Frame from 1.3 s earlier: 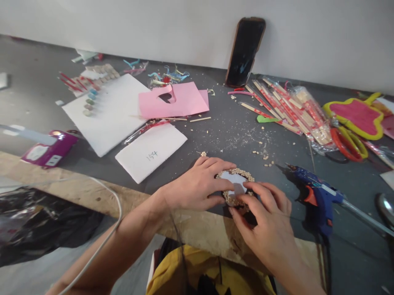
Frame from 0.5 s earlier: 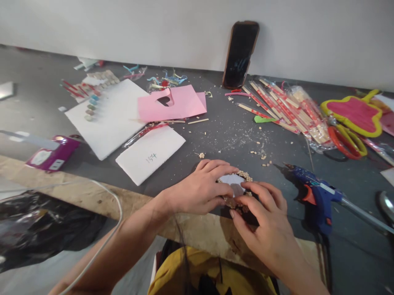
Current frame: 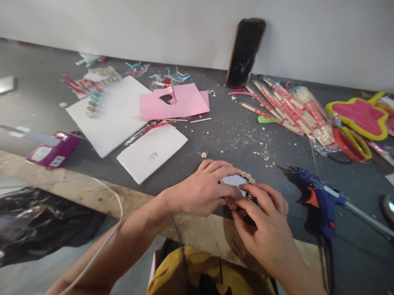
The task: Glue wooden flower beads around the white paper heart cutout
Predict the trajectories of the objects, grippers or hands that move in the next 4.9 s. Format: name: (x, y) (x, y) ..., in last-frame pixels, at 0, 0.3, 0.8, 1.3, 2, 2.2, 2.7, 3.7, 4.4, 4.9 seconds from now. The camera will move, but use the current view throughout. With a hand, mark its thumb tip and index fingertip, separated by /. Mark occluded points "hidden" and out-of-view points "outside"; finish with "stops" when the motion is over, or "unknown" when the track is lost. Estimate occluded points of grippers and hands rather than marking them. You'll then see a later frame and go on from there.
blue hot glue gun: (319, 192) (319, 192) (319, 192) (319, 192) (319, 192) (319, 192) (319, 192) hidden hidden (341, 201)
left hand: (226, 197)/(237, 197) (225, 198)/(233, 199) (223, 199)/(236, 198) (204, 181)/(230, 180) (198, 158)/(210, 155) (200, 164)/(213, 156) (203, 205)/(208, 193) (203, 195)/(211, 193) (209, 189)/(212, 183) (202, 199)/(209, 205)
right hand: (240, 208)/(236, 204) (238, 206)/(237, 202) (238, 206)/(236, 204) (239, 206)/(235, 203) (321, 244)/(322, 230) (337, 253)/(338, 236) (351, 250)/(349, 235) unknown

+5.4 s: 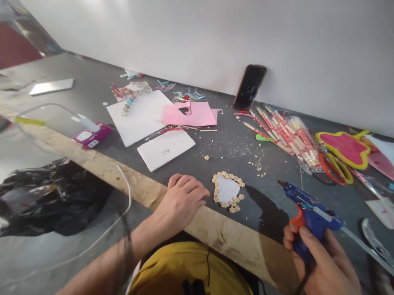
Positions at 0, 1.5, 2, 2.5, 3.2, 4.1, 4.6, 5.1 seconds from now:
blue hot glue gun: (313, 210) (300, 196) (275, 196) (249, 196) (251, 198) (281, 193) stops
left hand: (205, 196)/(209, 197) (216, 180)/(218, 184) stops
right hand: (303, 227)/(302, 223) (289, 208)/(292, 211) unknown

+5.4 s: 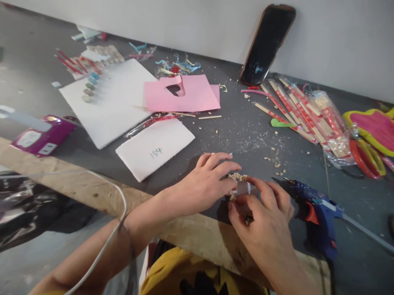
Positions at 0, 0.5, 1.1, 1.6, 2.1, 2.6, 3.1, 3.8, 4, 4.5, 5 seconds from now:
white paper heart edged with wooden beads: (242, 189) (242, 189) (242, 189) (241, 189) (242, 189) (243, 193) (243, 193) (244, 193) (243, 191) (245, 199) (245, 199)
left hand: (230, 185)/(232, 188) (230, 186)/(231, 189) (229, 186)/(230, 190) (225, 186)/(232, 190) (225, 186)/(231, 191) (226, 185)/(233, 187) (224, 186)/(231, 189) (225, 186)/(230, 190) (226, 187)/(230, 192) (227, 197)/(238, 195) (213, 199)/(220, 199)
right hand: (235, 200)/(237, 204) (233, 199)/(237, 202) (232, 200)/(239, 199) (234, 201)/(238, 201) (234, 200)/(238, 200) (237, 214)/(241, 210) (236, 211)/(239, 208) (233, 205)/(238, 204) (232, 204)/(237, 203) (251, 224)/(251, 217) (247, 221)/(244, 217)

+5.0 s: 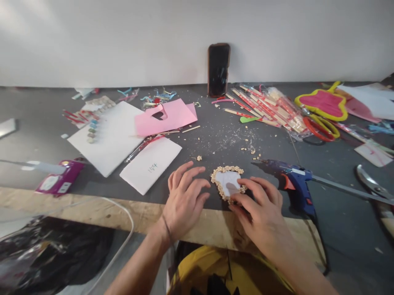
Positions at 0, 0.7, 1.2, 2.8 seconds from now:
left hand: (203, 189)/(208, 188) (221, 195)/(225, 193) (221, 195)/(227, 192) (229, 223)/(231, 233)
right hand: (236, 200)/(233, 198) (235, 198)/(234, 196) (238, 199)/(234, 189) (353, 227)/(349, 241)

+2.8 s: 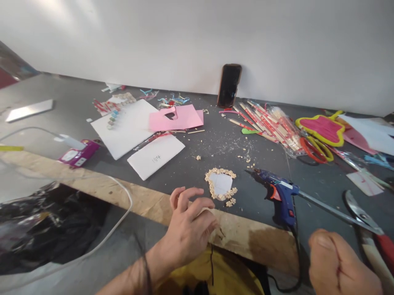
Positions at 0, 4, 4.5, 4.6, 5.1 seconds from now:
blue hot glue gun: (280, 187) hidden hidden (277, 203) (260, 176)
left hand: (212, 215)/(212, 225) (213, 192)/(216, 194) stops

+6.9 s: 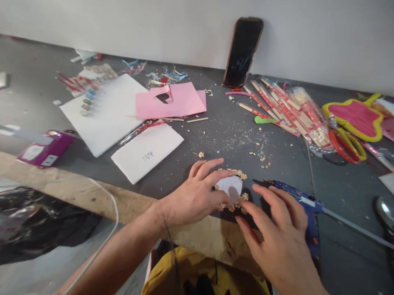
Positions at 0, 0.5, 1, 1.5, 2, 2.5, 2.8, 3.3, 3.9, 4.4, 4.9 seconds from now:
blue hot glue gun: (302, 200) (302, 200) (302, 200) (302, 200) (302, 200) (302, 200) (302, 200) (310, 208) (308, 201) (309, 196) (312, 193)
left hand: (223, 202)/(227, 202) (223, 201)/(229, 202) (222, 201)/(224, 203) (223, 200)/(225, 205) (220, 204)/(230, 200) (221, 201)/(227, 204) (223, 209)/(228, 203) (230, 211)/(230, 204) (229, 209)/(229, 205) (223, 206)/(226, 191) (217, 207)/(212, 170)
right hand: (247, 213)/(243, 204) (231, 208)/(232, 206) (231, 208)/(233, 205) (232, 206)/(231, 205) (235, 209)/(233, 204) (235, 209)/(233, 205) (253, 211)/(252, 203) (293, 230)/(310, 218) (301, 215)/(314, 207) (303, 213)/(321, 204) (316, 209)/(322, 193)

